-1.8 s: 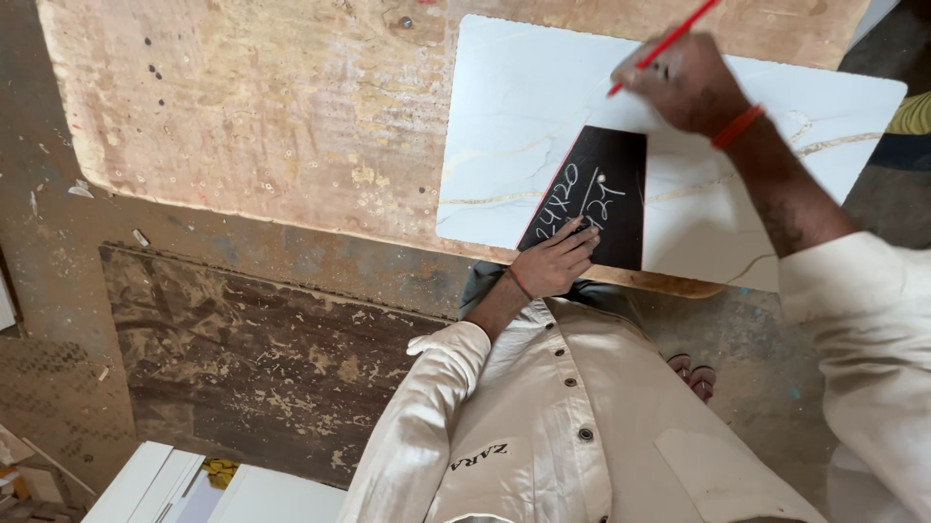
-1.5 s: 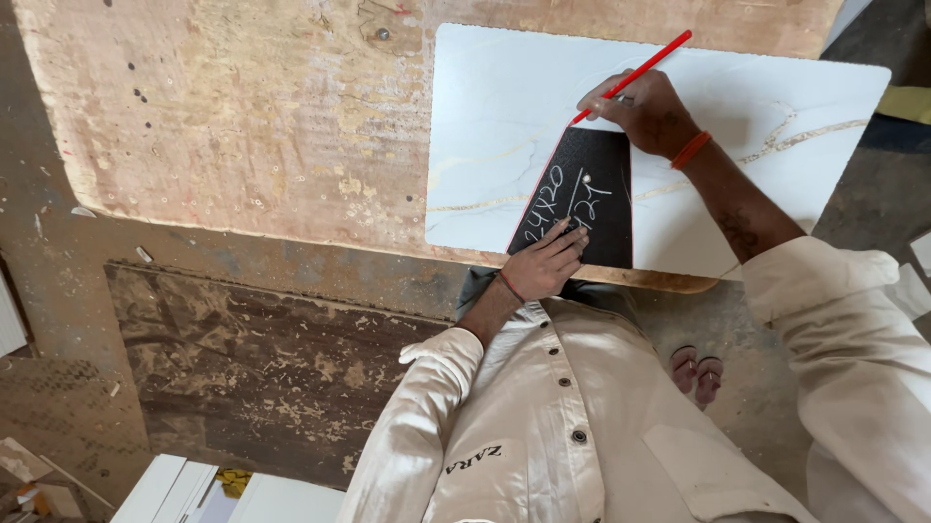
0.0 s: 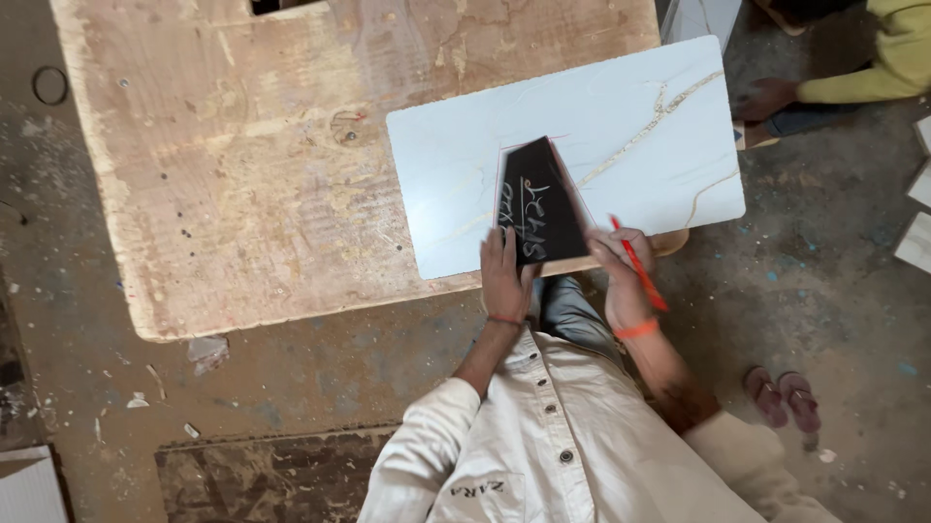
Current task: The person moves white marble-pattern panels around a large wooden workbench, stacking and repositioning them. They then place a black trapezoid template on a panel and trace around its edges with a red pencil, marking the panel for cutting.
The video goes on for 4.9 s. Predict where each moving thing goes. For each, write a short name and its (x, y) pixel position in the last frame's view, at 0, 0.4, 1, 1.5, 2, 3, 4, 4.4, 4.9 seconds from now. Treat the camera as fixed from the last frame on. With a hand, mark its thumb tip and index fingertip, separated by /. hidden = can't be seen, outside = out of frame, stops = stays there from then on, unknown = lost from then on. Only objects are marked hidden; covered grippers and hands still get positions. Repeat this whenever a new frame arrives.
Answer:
black trapezoid template: (538, 203) (549, 193) (545, 201) (545, 203) (547, 202) (537, 208) (539, 214) (479, 228) (319, 244)
red pencil: (637, 263) (604, 252) (613, 252) (614, 256) (616, 255) (603, 260) (599, 265) (527, 275) (344, 308)
left hand: (536, 262)/(514, 231) (563, 284)/(548, 267) (509, 268)/(503, 250) (507, 271)/(504, 251) (507, 272)/(506, 253) (496, 271)/(496, 252) (496, 277)/(498, 264) (411, 260)/(410, 235) (262, 254)/(274, 230)
right hand: (586, 256)/(604, 239) (584, 266)/(589, 228) (604, 247)/(595, 241) (604, 249)/(594, 241) (606, 248)/(597, 239) (598, 255)/(588, 246) (586, 268)/(588, 253) (510, 267)/(523, 265) (337, 293)/(344, 290)

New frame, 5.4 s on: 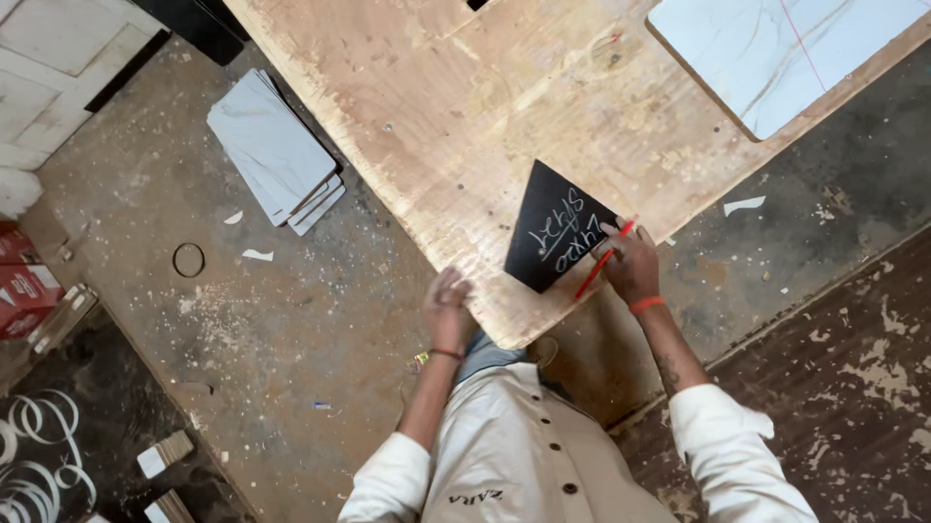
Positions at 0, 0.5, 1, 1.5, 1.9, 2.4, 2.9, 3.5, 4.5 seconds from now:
black trapezoid template: (556, 227) (570, 233) (565, 197) (521, 180) (531, 78) (536, 27) (542, 23) (549, 16) (558, 7)
red pencil: (604, 260) (577, 241) (571, 213) (523, 207) (520, 110) (522, 64) (525, 61) (532, 56) (538, 47)
left hand: (464, 280)/(454, 263) (455, 235)/(439, 237) (423, 219)/(424, 213) (420, 230)/(414, 220) (405, 146)/(382, 126) (417, 145)/(396, 117) stops
right hand: (602, 254)/(602, 250) (536, 269)/(589, 211) (531, 215)/(592, 193) (476, 231)/(545, 181) (478, 125)/(543, 93) (474, 80)/(546, 43) (480, 77)/(545, 45) (485, 71)/(551, 40) (491, 64)/(557, 34)

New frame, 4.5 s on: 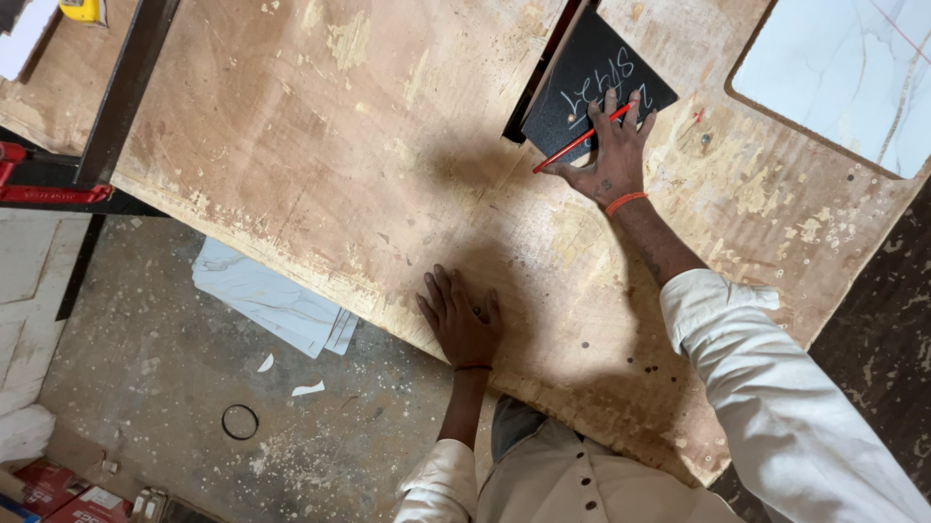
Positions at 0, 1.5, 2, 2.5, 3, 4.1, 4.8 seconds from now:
black trapezoid template: (594, 87) (604, 75) (607, 74) (611, 71) (611, 67) (613, 148) (528, 284)
red pencil: (583, 137) (595, 118) (595, 116) (599, 110) (600, 103) (647, 144) (550, 311)
left hand: (491, 291)/(451, 269) (491, 293)/(451, 271) (490, 293)/(450, 272) (490, 293)/(450, 272) (489, 292)/(450, 271) (484, 286)/(447, 267) (474, 280)/(462, 252)
right hand: (539, 175)/(594, 110) (550, 159)/(602, 90) (553, 153)/(604, 85) (556, 147)/(606, 80) (560, 139)/(609, 72) (605, 199)/(663, 124) (538, 349)/(544, 280)

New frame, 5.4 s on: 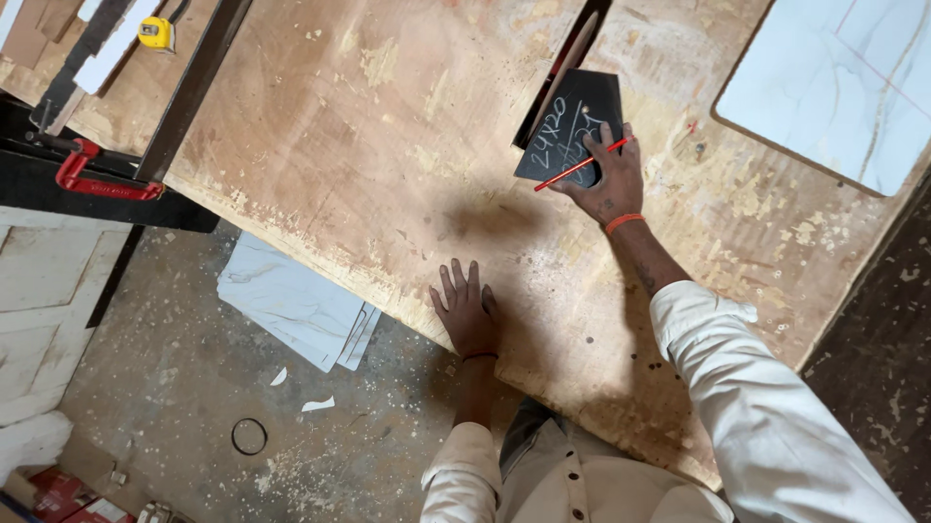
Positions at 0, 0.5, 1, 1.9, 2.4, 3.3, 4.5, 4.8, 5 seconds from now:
black trapezoid template: (575, 129) (578, 123) (581, 117) (589, 108) (590, 104) (599, 87) (611, 73) stops
red pencil: (580, 164) (582, 160) (587, 153) (594, 144) (596, 140) (607, 121) (616, 103) (621, 95) (621, 89)
right hand: (551, 193)/(587, 140) (553, 188)/(589, 135) (555, 182)/(592, 129) (563, 174)/(599, 120) (565, 169)/(603, 116) (575, 153)/(614, 97) (588, 132)/(624, 79) (593, 125)/(629, 72) (591, 115)/(627, 63)

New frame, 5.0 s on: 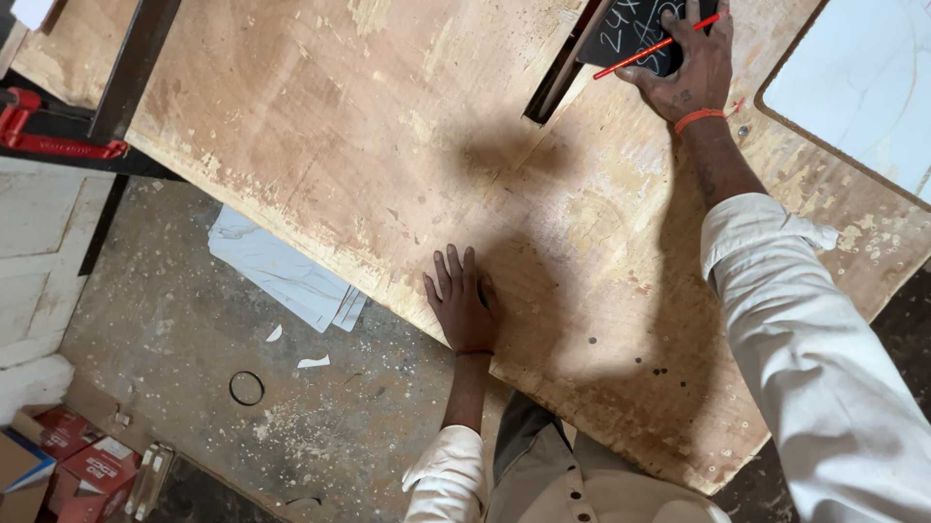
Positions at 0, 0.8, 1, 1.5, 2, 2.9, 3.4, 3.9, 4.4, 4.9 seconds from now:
black trapezoid template: (647, 22) (664, 289) (695, 316) (875, 183) outside (904, 53) (903, 54) (905, 53) outside outside
red pencil: (658, 46) (680, 322) (736, 351) outside outside outside outside outside outside outside
left hand: (483, 274)/(467, 247) (619, 319)/(577, 296) (675, 336)/(637, 319) (825, 193)/(815, 201) outside/(920, 101) (927, 154)/(916, 131) outside/(922, 130) outside/(922, 132) outside outside
right hand: (618, 77)/(668, 14) (657, 347)/(674, 293) (725, 382)/(726, 334) outside outside outside outside outside outside outside

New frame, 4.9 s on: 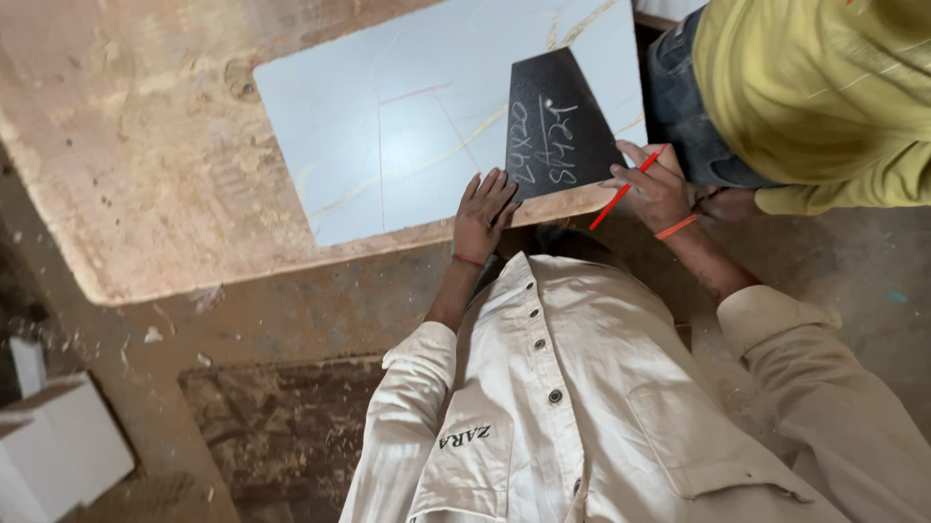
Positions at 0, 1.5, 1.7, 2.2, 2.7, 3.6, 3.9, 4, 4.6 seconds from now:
black trapezoid template: (556, 128) (549, 131) (550, 129) (551, 130) (557, 123) (554, 123) (550, 123) (552, 127) (570, 115)
red pencil: (627, 187) (632, 39) (629, 33) (698, 197) (644, 185) (639, 189) (632, 192) (634, 193) (527, 146)
left hand: (514, 202)/(515, 181) (584, 185)/(564, 192) (582, 185)/(560, 195) (584, 188)/(564, 198) (586, 183)/(576, 183) (543, 205)/(567, 176) (564, 196)/(562, 177) (576, 188)/(563, 177) (592, 191)/(595, 179)
right hand: (613, 183)/(616, 168) (585, 25)/(575, 32) (583, 23)/(573, 31) (662, 194)/(657, 203) (615, 180)/(617, 169) (616, 179)/(615, 170) (614, 180)/(614, 176) (614, 179)/(613, 175) (510, 182)/(517, 183)

